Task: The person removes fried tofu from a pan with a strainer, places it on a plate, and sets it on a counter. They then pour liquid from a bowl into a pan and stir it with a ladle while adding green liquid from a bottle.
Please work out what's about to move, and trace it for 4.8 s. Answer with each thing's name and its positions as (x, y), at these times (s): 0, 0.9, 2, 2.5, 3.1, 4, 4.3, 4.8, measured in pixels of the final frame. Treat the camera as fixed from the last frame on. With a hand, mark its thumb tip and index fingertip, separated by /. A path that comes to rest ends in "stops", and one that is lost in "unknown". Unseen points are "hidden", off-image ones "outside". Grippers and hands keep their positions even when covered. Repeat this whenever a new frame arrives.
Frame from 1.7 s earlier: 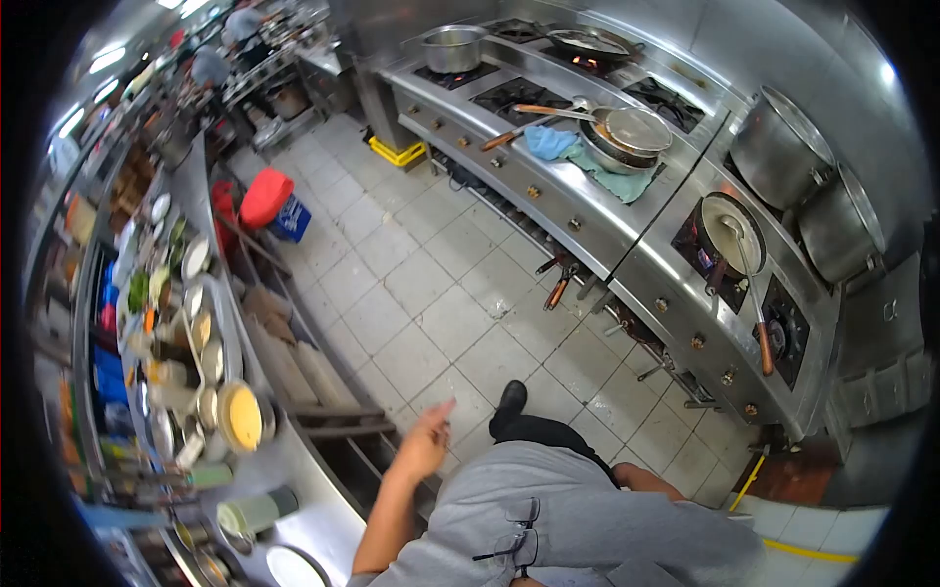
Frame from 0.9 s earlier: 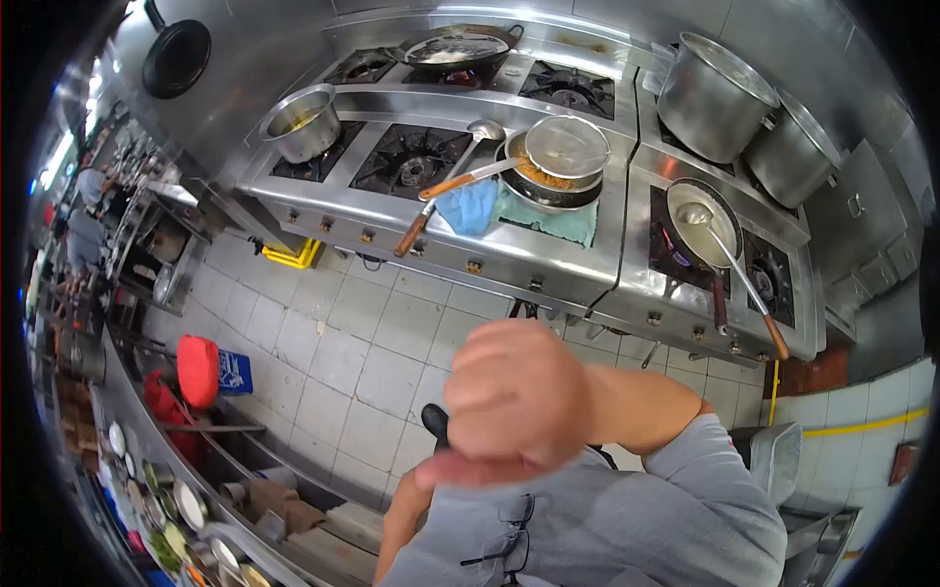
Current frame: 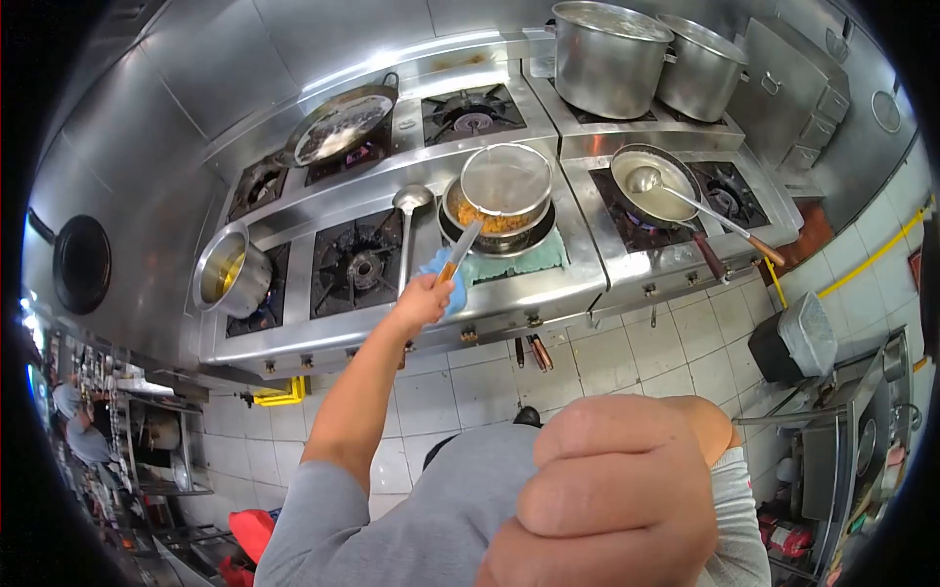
mesh strainer with wooden handle: (505, 182) (298, 138) (321, 132) (319, 134) (340, 90) (491, 149) (479, 188) (494, 190)
fried tofu squares: hidden hidden (313, 133) (300, 139) (320, 97) (480, 145) (477, 185) (494, 188)
left hand: (453, 288)/(449, 293) (256, 167)/(252, 171) (299, 203)/(301, 202) (300, 192)/(300, 195) (295, 184)/(300, 188) (407, 266)/(413, 273) (411, 275)/(412, 283) (433, 285)/(434, 292)
right hand: outside/(520, 552) (491, 416)/(497, 433) (532, 507)/(535, 517) (534, 508)/(536, 519) (529, 532)/(533, 540) (515, 541)/(519, 551) stops

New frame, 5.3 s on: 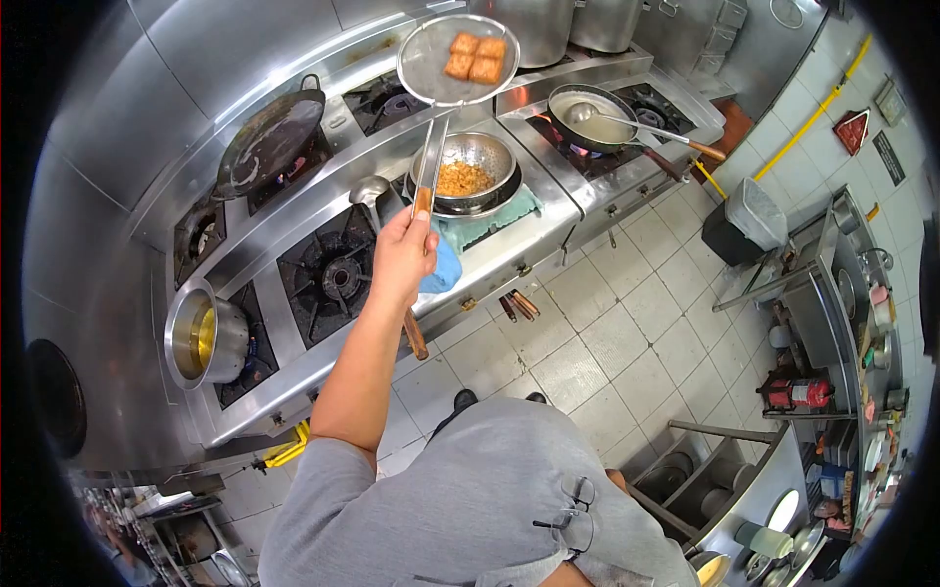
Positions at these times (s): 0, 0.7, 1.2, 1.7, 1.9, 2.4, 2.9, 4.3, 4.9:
mesh strainer with wooden handle: (457, 65) (459, 109) (454, 151) (451, 76) (461, 149) (449, 56) (470, 126) (475, 151) (456, 140)
fried tofu squares: (476, 59) (476, 102) (476, 141) (480, 63) (488, 141) (484, 42) (489, 116) (483, 143) (465, 135)
left hand: (426, 213)/(437, 215) (427, 233)/(433, 243) (438, 246)/(443, 253) (423, 219)/(433, 223) (444, 244)/(450, 249) (427, 185)/(440, 189) (449, 208)/(456, 216) (458, 246)/(465, 250) (440, 251)/(448, 253)

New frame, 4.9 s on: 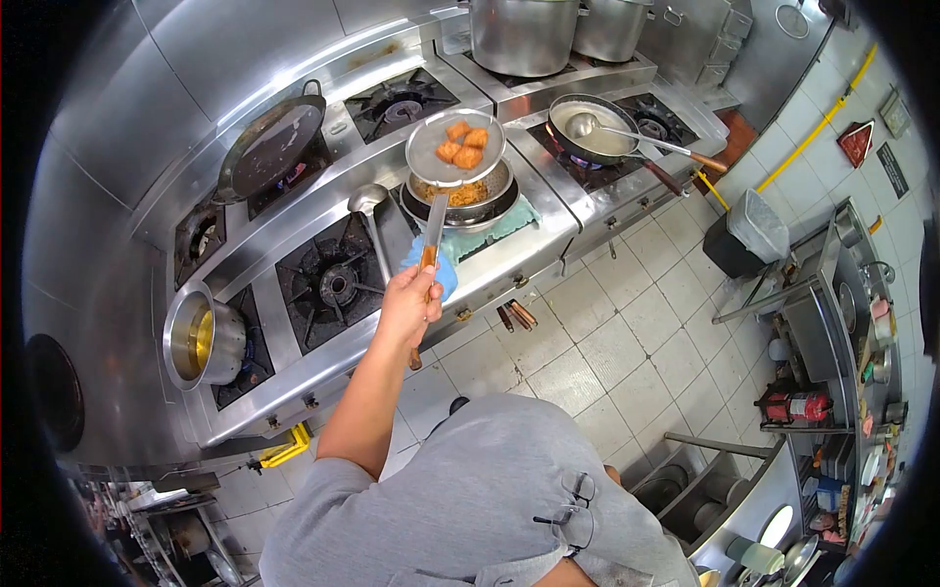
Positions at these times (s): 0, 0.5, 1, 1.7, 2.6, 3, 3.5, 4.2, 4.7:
mesh strainer with wooden handle: (454, 151) (468, 168) (458, 166) (460, 168) (460, 168) (460, 168) (505, 138) (789, 415) (806, 509)
fried tofu squares: (463, 145) (457, 154) (452, 157) (454, 157) (454, 157) (454, 157) (503, 125) (801, 416) (814, 513)
left hand: (431, 267)/(439, 268) (451, 273)/(456, 278) (441, 268)/(455, 275) (411, 345)/(413, 343) (430, 383)/(421, 394) (424, 248)/(436, 266) (502, 265)/(501, 280) (783, 434)/(778, 438) (818, 464)/(817, 459)
right hand: (585, 467)/(591, 473) (590, 459)/(596, 466) (592, 469)/(597, 473) (612, 472)/(619, 479) (560, 524)/(565, 533) (570, 499)/(571, 508) (558, 523)/(555, 532) (720, 521)/(715, 523) (750, 523)/(751, 528)

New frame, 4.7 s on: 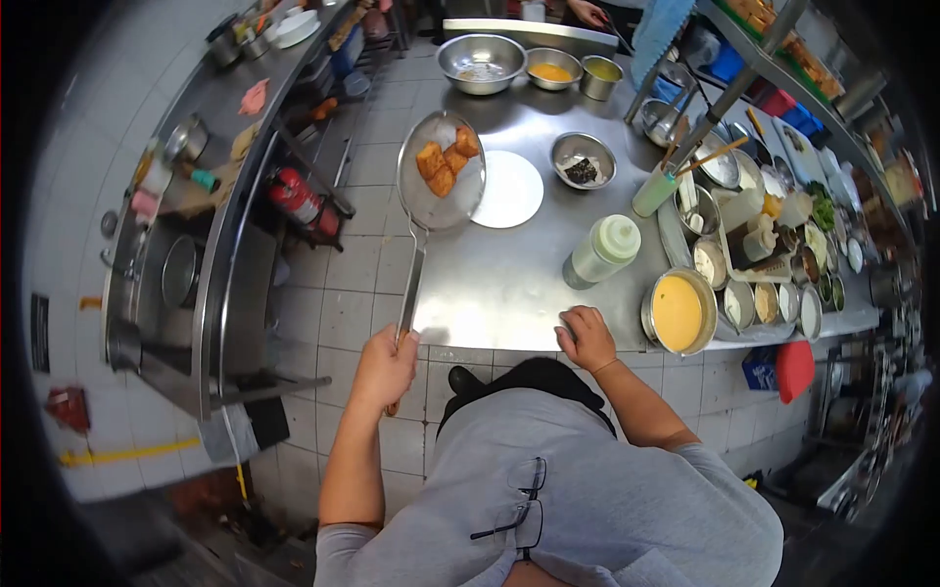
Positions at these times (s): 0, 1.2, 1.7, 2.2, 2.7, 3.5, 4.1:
mesh strainer with wooden handle: (441, 173) (313, 240) (293, 263) (297, 256) (294, 247) (293, 248) (274, 333)
fried tofu squares: (445, 160) (496, 184) (489, 178) (489, 181) (491, 185) stops
left hand: (416, 335)/(413, 349) (304, 327)/(306, 338) (285, 349)/(290, 357) (284, 347)/(288, 351) (279, 344)/(282, 347) (276, 349)/(279, 351) (322, 463)/(327, 465)
right hand: (562, 331)/(565, 317) (523, 183)/(531, 161) (510, 161)/(524, 146) (485, 191)/(503, 171) (490, 196)/(510, 167) (496, 188)/(510, 169) (384, 333)/(385, 320)

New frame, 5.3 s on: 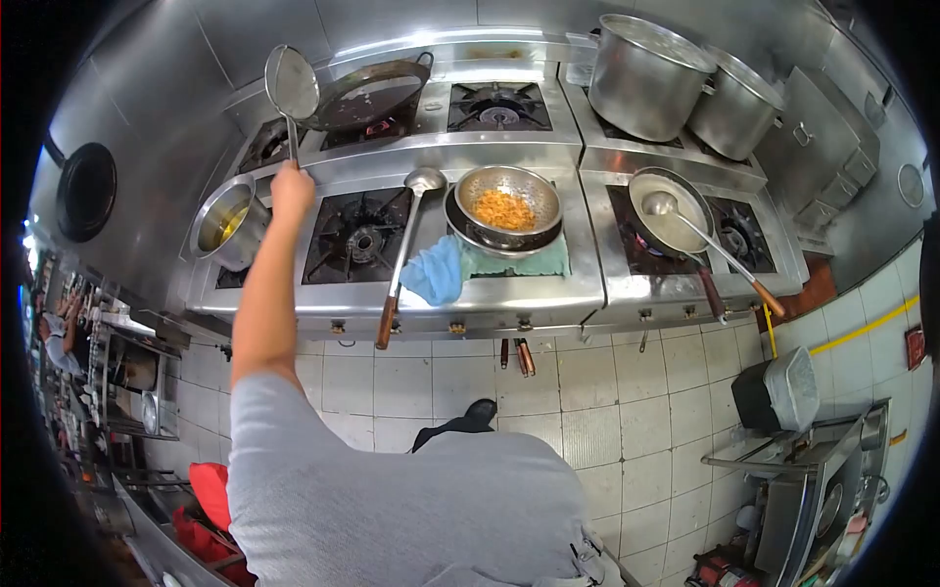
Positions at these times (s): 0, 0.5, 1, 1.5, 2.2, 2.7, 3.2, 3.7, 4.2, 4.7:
mesh strainer with wooden handle: (292, 85) (355, 90) (381, 81) (397, 49) (523, 199) hidden hidden hidden hidden hidden
left hand: (302, 171)/(299, 171) (339, 131)/(340, 135) (342, 133)/(347, 130) (320, 162)/(323, 146) (393, 251)/(402, 242) unknown
right hand: (574, 516)/(578, 523) (553, 499)/(554, 509) (552, 514)/(555, 523) (548, 506)/(547, 505) (548, 484)/(545, 490) unknown

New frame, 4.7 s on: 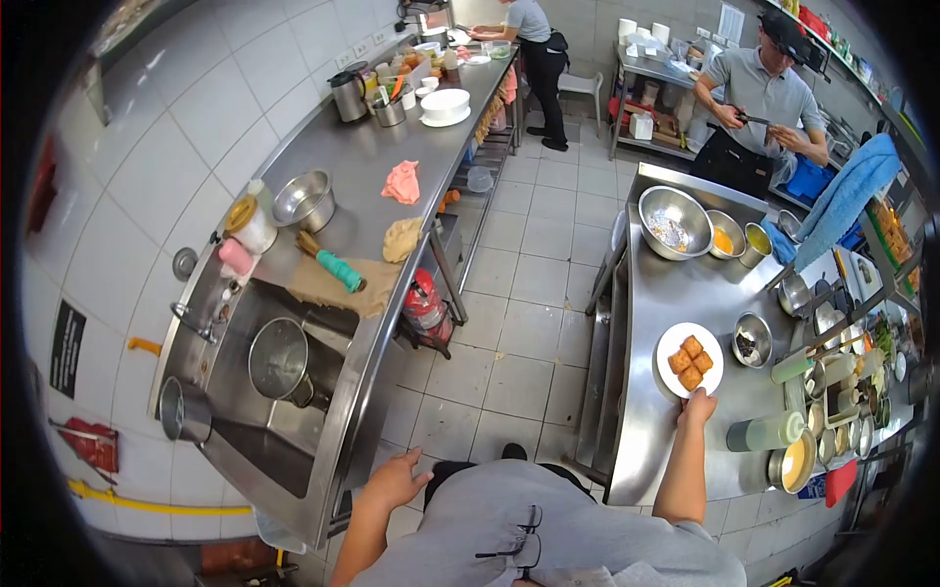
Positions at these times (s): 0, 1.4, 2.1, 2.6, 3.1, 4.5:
fried tofu squares: (690, 362) (545, 166) (487, 75) (485, 70) hidden hidden
round white plate: (689, 361) (543, 166) (486, 77) (484, 71) hidden hidden
left hand: (430, 478)/(417, 450) (509, 168)/(516, 171) (486, 84)/(488, 84) (491, 78)/(488, 79) (543, 209)/(538, 215) (595, 574)/(600, 573)
right hand: (699, 388)/(702, 387) (586, 194)/(584, 199) (584, 218)/(598, 218) (571, 223)/(587, 230) (529, 284)/(532, 289) (439, 502)/(431, 500)

